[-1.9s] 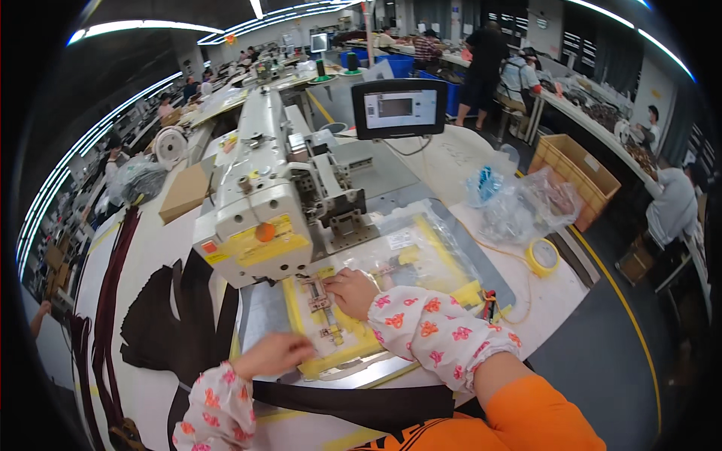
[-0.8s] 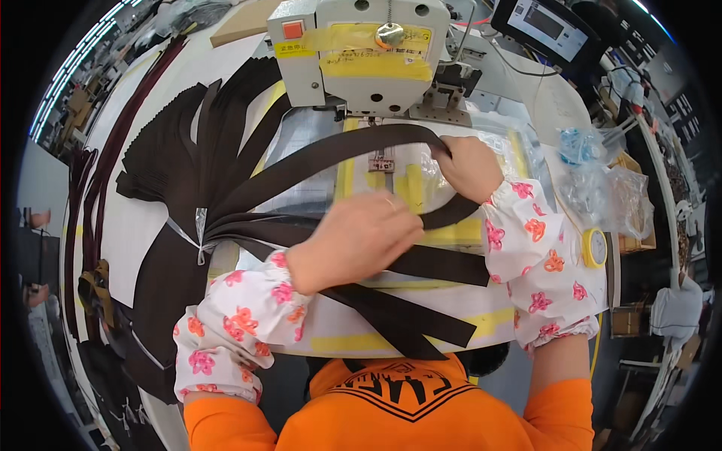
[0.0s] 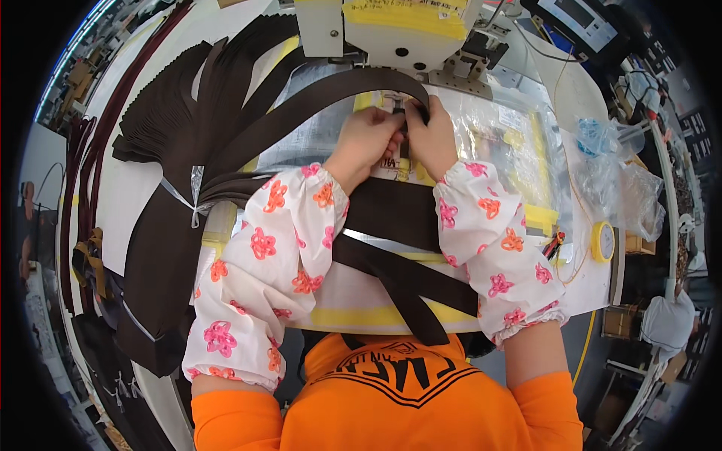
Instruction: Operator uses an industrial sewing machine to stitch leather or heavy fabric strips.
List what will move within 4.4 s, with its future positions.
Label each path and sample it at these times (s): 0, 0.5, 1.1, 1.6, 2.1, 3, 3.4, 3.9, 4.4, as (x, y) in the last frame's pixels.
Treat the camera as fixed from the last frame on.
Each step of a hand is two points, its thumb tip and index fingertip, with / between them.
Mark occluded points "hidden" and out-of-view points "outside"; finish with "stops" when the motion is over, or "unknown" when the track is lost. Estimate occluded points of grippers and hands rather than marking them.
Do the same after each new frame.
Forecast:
tied bundle of dark brown webbing straps: (203, 197) (199, 196) (195, 183) (191, 158) (193, 153) (196, 160) (189, 171) (195, 172) (185, 177)
left hand: (400, 115)/(398, 124) (395, 108)/(393, 100) (395, 131)/(399, 120) (384, 133)/(391, 117) (388, 132)/(397, 117) (374, 139)/(376, 132) (369, 120)/(382, 107) (373, 132)/(390, 118) (368, 124)/(379, 113)
right hand: (411, 106)/(419, 103) (408, 101)/(415, 94) (414, 102)/(419, 86) (408, 96)/(416, 89) (410, 92)/(419, 87) (400, 132)/(398, 109) (405, 133)/(393, 114) (415, 139)/(400, 124) (403, 137)/(399, 124)

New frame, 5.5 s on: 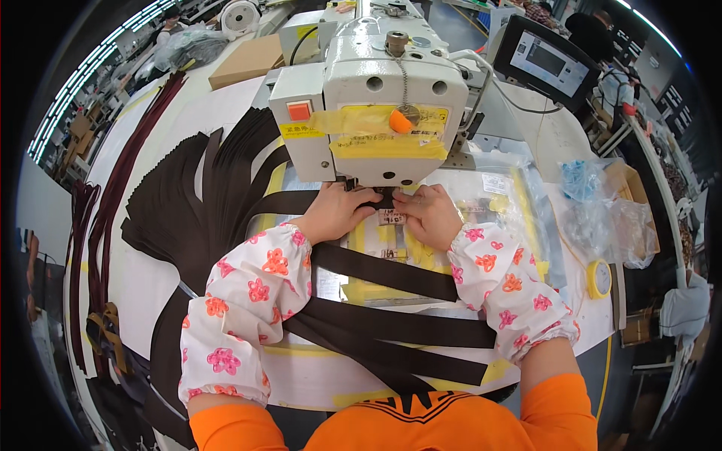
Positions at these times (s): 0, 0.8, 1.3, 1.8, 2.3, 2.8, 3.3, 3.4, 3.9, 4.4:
tied bundle of dark brown webbing straps: (203, 268) (207, 266) (209, 267) (205, 273) (213, 278) (199, 219) (205, 228) (216, 277) (216, 286) (220, 279)
left hand: (371, 212)/(375, 199) (374, 213)/(380, 202) (378, 223)/(380, 213) (370, 212)/(378, 203) (358, 194)/(356, 186) (298, 171)/(291, 167) (325, 183)/(319, 178) (383, 279)/(373, 267) (398, 266)/(389, 263) (420, 244)/(411, 235)
right hand: (409, 217)/(398, 207) (412, 217)/(394, 200) (411, 221)/(398, 208) (413, 211)/(398, 198) (418, 206)/(401, 191) (417, 213)/(408, 209) (422, 214)/(414, 211) (419, 213)/(410, 209) (449, 228)/(445, 214) (427, 199)/(432, 195)

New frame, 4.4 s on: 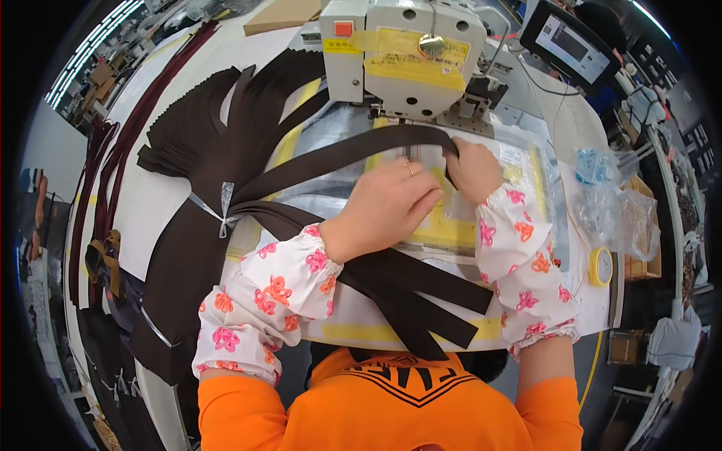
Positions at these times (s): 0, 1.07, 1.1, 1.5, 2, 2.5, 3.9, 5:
tied bundle of dark brown webbing straps: (226, 205) (219, 205) (219, 205) (221, 203) (227, 192) (242, 172) (217, 176) (215, 195)
left hand: (435, 183)/(427, 176) (406, 155)/(412, 147) (407, 156)/(413, 148) (413, 157)/(418, 149) (413, 170)/(417, 152) (415, 176)/(426, 159) (381, 164)/(399, 156) (389, 162)/(399, 149)
right hand: (446, 152)/(451, 150) (424, 138)/(430, 124) (424, 137)/(430, 124) (429, 137)/(434, 126) (430, 140)/(436, 129) (427, 163)/(427, 145) (419, 177)/(413, 159) (424, 171)/(416, 154)

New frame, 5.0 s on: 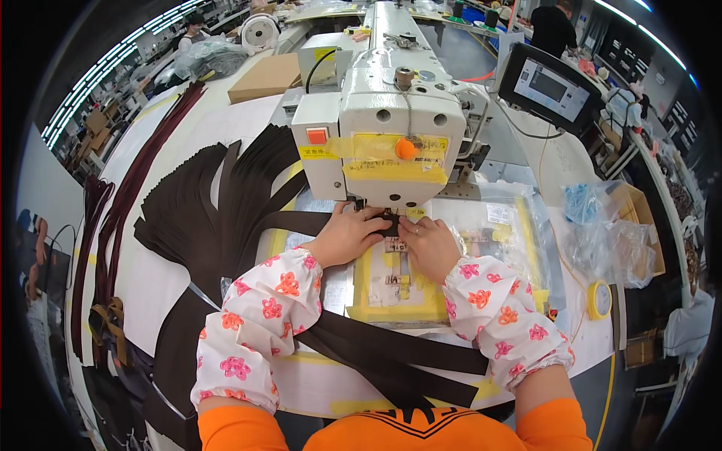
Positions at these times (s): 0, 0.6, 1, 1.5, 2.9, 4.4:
red and black thread snips: (552, 315) (552, 315) (552, 315) (552, 315) (534, 345) (373, 245)
left hand: (379, 240)/(386, 226) (383, 233)/(386, 221) (382, 225)/(388, 216) (385, 247)/(389, 239) (324, 280)/(324, 290) (328, 279)/(344, 271)
right hand: (413, 245)/(404, 229) (423, 236)/(408, 226) (425, 230)/(408, 219) (421, 244)/(404, 228) (542, 325)/(541, 311) (370, 257)/(387, 248)

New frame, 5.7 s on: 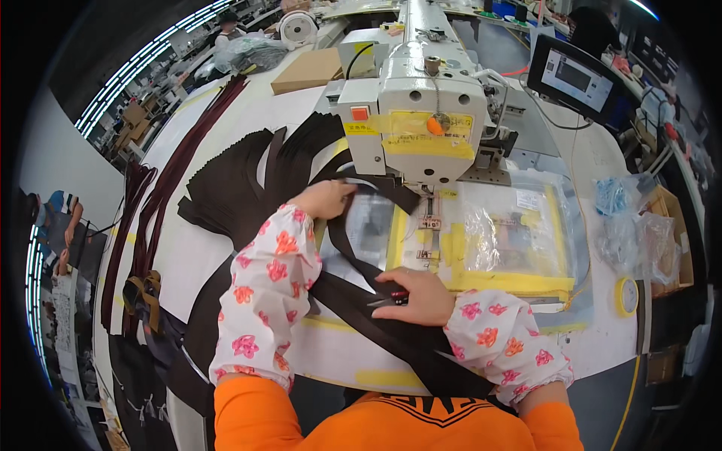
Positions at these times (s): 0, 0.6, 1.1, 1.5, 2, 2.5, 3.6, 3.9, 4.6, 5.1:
tied bundle of dark brown webbing straps: (250, 225) (266, 258) (279, 250) stops
red and black thread snips: (393, 299) (471, 249) (484, 258) (482, 264) (455, 284) (454, 285) (454, 294) stops
left hand: (346, 199)/(352, 188) (433, 291)/(434, 271) (433, 284)/(454, 258) (435, 289)/(435, 291) stops
right hand: (385, 298)/(391, 272) (451, 254)/(445, 255) (459, 268)/(461, 259) (468, 275)/(470, 256) (463, 294)/(461, 271) (462, 294)/(462, 274) (461, 301)/(466, 287) stops

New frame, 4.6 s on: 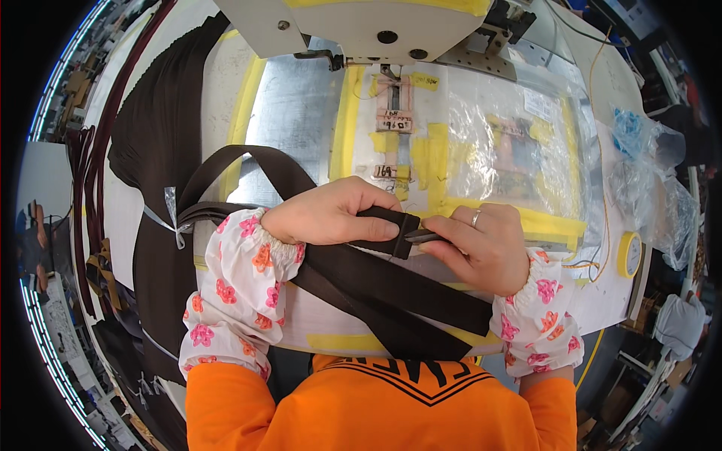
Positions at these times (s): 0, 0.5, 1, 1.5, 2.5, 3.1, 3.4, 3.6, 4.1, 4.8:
tied bundle of dark brown webbing straps: (174, 206) (174, 208) (176, 207) (175, 208) (172, 210) (172, 212) (174, 212) (168, 220) (172, 240) (173, 247)
red and black thread snips: (424, 236) (428, 240) (422, 242) (417, 242) (415, 243) (429, 232) (480, 240) (490, 230) (464, 257) (510, 244)
right hand: (430, 248)/(437, 229) (434, 250)/(442, 235) (433, 254)/(438, 236) (422, 251)/(430, 236) (421, 251)/(433, 239) (425, 245)/(439, 231) (446, 239)/(458, 212) (452, 222)/(446, 196) (431, 271)/(420, 266) (482, 240)/(464, 245)

